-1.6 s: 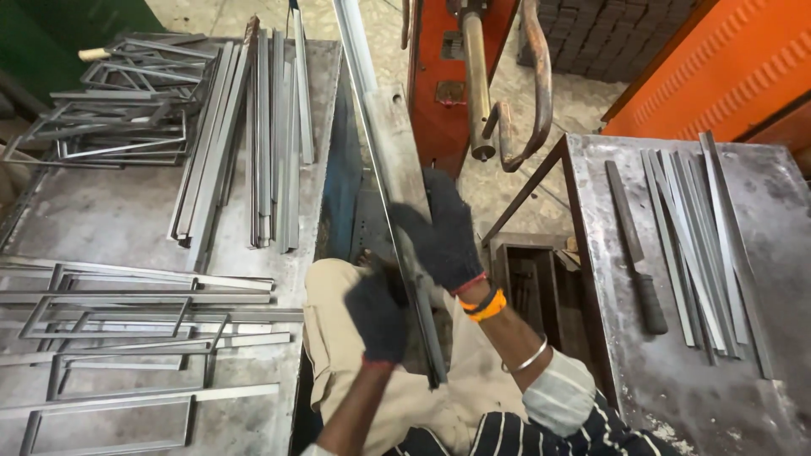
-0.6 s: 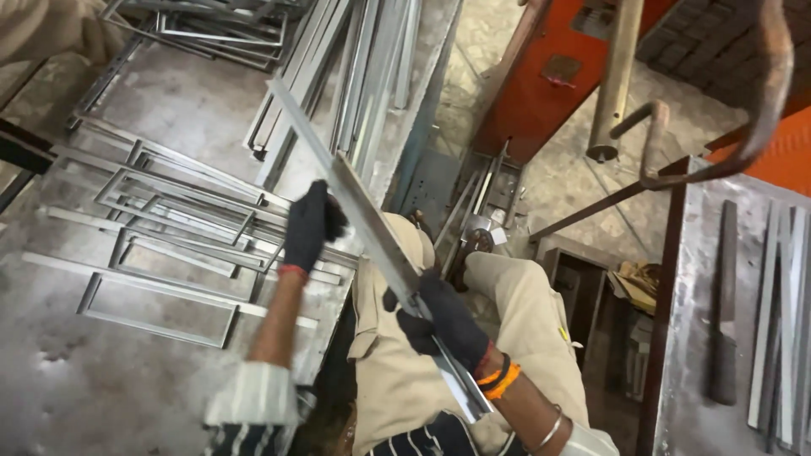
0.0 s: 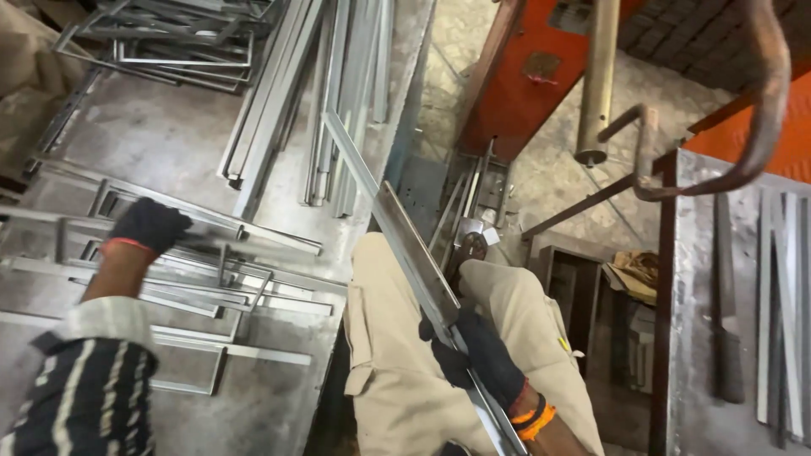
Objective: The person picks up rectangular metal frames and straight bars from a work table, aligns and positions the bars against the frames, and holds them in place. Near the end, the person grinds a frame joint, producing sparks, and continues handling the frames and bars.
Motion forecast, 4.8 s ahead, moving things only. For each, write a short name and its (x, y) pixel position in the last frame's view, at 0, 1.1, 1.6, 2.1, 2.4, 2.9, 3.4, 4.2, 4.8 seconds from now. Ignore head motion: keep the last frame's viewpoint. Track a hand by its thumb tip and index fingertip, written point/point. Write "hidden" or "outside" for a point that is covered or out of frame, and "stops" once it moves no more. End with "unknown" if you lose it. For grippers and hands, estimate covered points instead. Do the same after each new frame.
flat metal gauge plate with rod: (421, 256) (520, 246) hidden hidden hidden hidden hidden hidden hidden
straight steel angle bar: (424, 289) (534, 301) (661, 348) (715, 324) (700, 327) (718, 253) (745, 199) (664, 313) (637, 363)
rectangular metal frame with side bar: (142, 243) (516, 268) (697, 348) (769, 295) (737, 315) (754, 215) (755, 132) (660, 256) (613, 316)
left hand: (208, 219)/(217, 203) (453, 187)/(450, 144) (550, 267)/(558, 248) (597, 229)/(593, 168) (591, 275)/(587, 212) (608, 214)/(615, 182) (623, 145)/(627, 114) (575, 263)/(579, 245) (523, 315)/(531, 264)
right hand: (447, 289)/(410, 316) (539, 326)/(516, 321) (618, 395)/(574, 389) (661, 356)/(594, 347) (643, 398)/(607, 368) (664, 295)/(618, 289) (695, 221)/(656, 211) (590, 368)/(596, 341) (557, 415)/(552, 361)

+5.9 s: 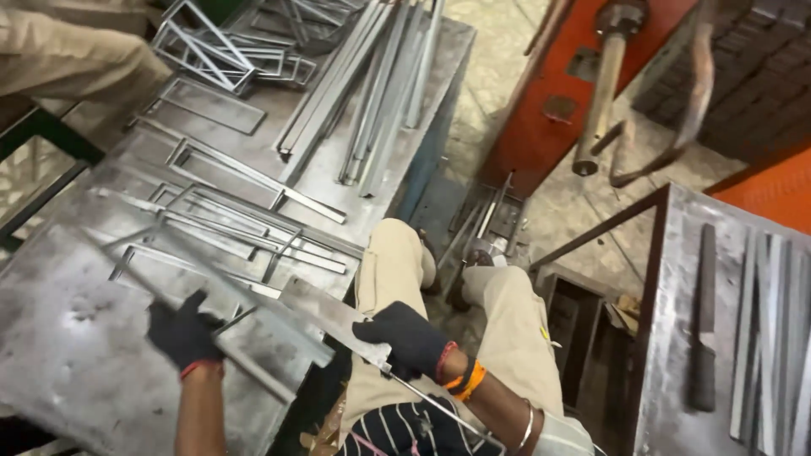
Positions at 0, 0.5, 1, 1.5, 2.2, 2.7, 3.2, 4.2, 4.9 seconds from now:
flat metal gauge plate with rod: (332, 319) (392, 205) (467, 202) (474, 235) (475, 237) (521, 178) (518, 203) (472, 233) (464, 245)
straight steel angle bar: (234, 281) (153, 310) stops
rectangular metal frame with side bar: (180, 289) (145, 333) stops
straight steel angle bar: (397, 108) (397, 108) (397, 108) (393, 122) (429, 170) (489, 158) (481, 206) (461, 256) (458, 269)
left hand: (198, 293)/(178, 303) (191, 294)/(179, 293) (377, 193)/(369, 187) (368, 214)/(350, 216) (444, 204)/(448, 203) (470, 242)/(471, 261) (498, 177)/(503, 174) (416, 187)/(412, 200) (251, 215)/(264, 212)
right hand: (358, 326)/(375, 351) (409, 265)/(398, 229) (455, 222)/(450, 227) (461, 251)/(459, 244) (469, 257)/(470, 245) (507, 195)/(525, 184) (507, 232)/(530, 220) (503, 276)/(461, 300) (489, 276)/(457, 300)

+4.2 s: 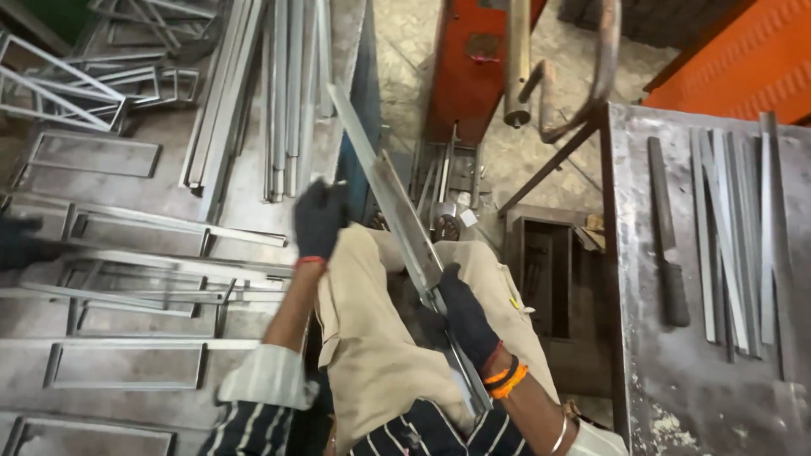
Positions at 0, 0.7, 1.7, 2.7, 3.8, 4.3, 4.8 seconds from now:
flat metal gauge plate with rod: (408, 225) (404, 239) (458, 206) hidden hidden hidden hidden
straight steel angle bar: (405, 251) (397, 258) (474, 236) (703, 284) (677, 185) (672, 111) (663, 161)
rectangular metal frame with side bar: (133, 281) (144, 277) (447, 207) (684, 219) (682, 128) (693, 38) (696, 95)
left hand: (341, 185)/(342, 198) (176, 259)/(191, 250) (393, 149)/(370, 105) (519, 173)/(507, 116) (522, 159)/(527, 136) (534, 82)/(535, 86) (528, 121)/(532, 121)
right hand: (451, 262)/(415, 299) (438, 266)/(412, 299) (467, 275)/(449, 270) (607, 274)/(554, 319) (598, 228)/(556, 238) (621, 138)/(574, 165) (590, 196)/(546, 219)

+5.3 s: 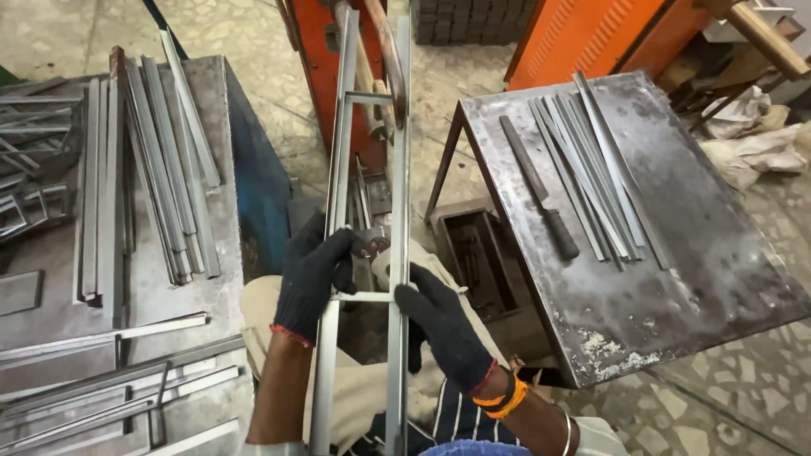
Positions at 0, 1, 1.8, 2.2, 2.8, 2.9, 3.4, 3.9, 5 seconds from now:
flat metal gauge plate with rod: hidden (331, 220) (220, 370) (241, 242) (334, 266) (334, 267) (338, 270) (312, 264) (306, 232)
straight steel angle bar: (400, 234) (307, 239) outside outside outside outside outside outside hidden
rectangular metal frame with side bar: (365, 199) (251, 232) outside outside outside outside outside hidden hidden
straight steel angle bar: (195, 177) (195, 177) (195, 177) (195, 177) (181, 186) (193, 202) (216, 239) (263, 230) (306, 248)
left hand: (345, 230)/(353, 223) (279, 245)/(271, 223) outside (137, 367)/(130, 364) (243, 281)/(219, 281) (247, 288)/(234, 290) (246, 309)/(248, 295) (259, 241)/(261, 232) (274, 199)/(295, 199)
right hand: (402, 292)/(394, 266) (351, 278)/(342, 270) (257, 363)/(259, 377) (255, 269)/(246, 260) (337, 285)/(335, 275) (336, 285)/(334, 277) (341, 290)/(338, 283) (313, 286)/(309, 265) (341, 266)/(336, 251)

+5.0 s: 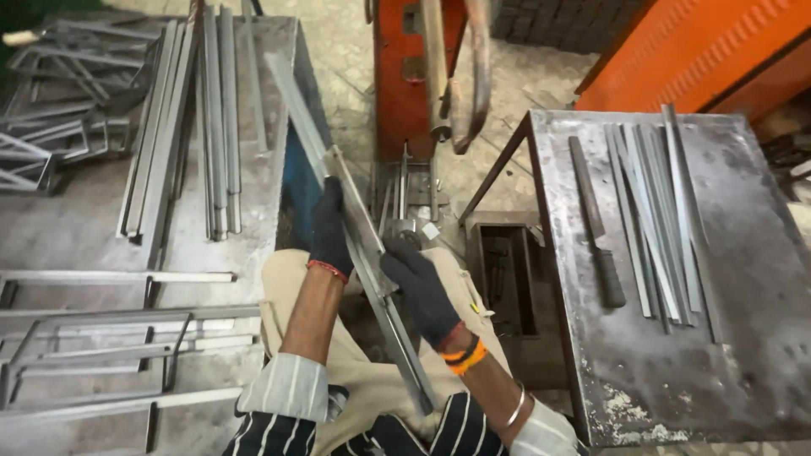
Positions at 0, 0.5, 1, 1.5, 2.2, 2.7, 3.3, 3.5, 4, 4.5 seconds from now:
flat metal gauge plate with rod: (361, 222) (311, 263) (339, 257) (347, 242) (406, 218) hidden hidden hidden hidden hidden
straight steel angle bar: (351, 234) (308, 292) (338, 285) (342, 268) (407, 257) (496, 263) (505, 213) (506, 206) (519, 177) (505, 137)
rectangular metal frame with side bar: (101, 361) (101, 361) (91, 355) (238, 217) (367, 229) (476, 234) (482, 185) (486, 174) (502, 137) (488, 74)
left hand: (334, 181)/(353, 184) (248, 254)/(250, 259) (162, 306)/(170, 303) (213, 160)/(164, 104) (332, 168)/(321, 137) (420, 221)/(401, 164) (428, 207)/(408, 152) (429, 200)/(409, 148) (444, 183)/(440, 148) (437, 126)/(437, 97)
right hand: (388, 264)/(385, 247) (357, 285)/(327, 328) (382, 286)/(371, 304) (382, 292)/(379, 305) (432, 286)/(418, 297) (496, 307)/(456, 316) (500, 289)/(454, 289) (498, 279)/(456, 281) (510, 227)/(495, 206) (494, 159)/(478, 176)

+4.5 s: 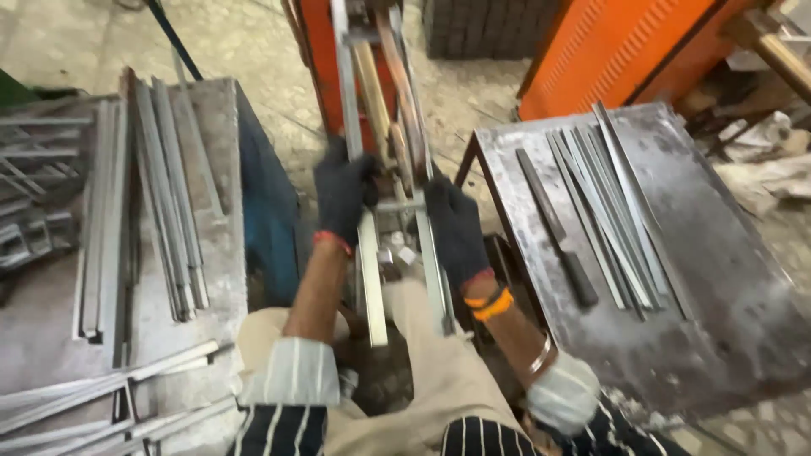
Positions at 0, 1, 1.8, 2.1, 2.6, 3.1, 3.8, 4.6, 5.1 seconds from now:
flat metal gauge plate with rod: hidden hidden (321, 259) (271, 388) (240, 364) (298, 287) (335, 303) (327, 312) (292, 293)
straight steel angle bar: (423, 171) (393, 355) (282, 336) (145, 404) outside outside hidden hidden hidden
rectangular metal frame with side bar: (381, 123) (359, 305) (238, 307) (90, 416) outside outside hidden hidden hidden
straight steel angle bar: (181, 184) (181, 184) (181, 184) (181, 184) (181, 184) (181, 184) (178, 177) (234, 329) (245, 248)
left hand: (372, 161)/(368, 132) (349, 295)/(346, 248) (273, 288)/(261, 257) (159, 392)/(142, 397) outside (207, 317)/(197, 310) (238, 270)/(208, 262) (233, 326)/(254, 322) (268, 283)/(280, 276)
right hand: (432, 184)/(422, 201) (400, 355)/(392, 328) (331, 309)/(319, 292) (304, 407)/(315, 401) (271, 384)/(280, 404) (308, 318)/(300, 293) (336, 317)/(335, 306) (329, 332)/(323, 312) (299, 310)/(313, 303)

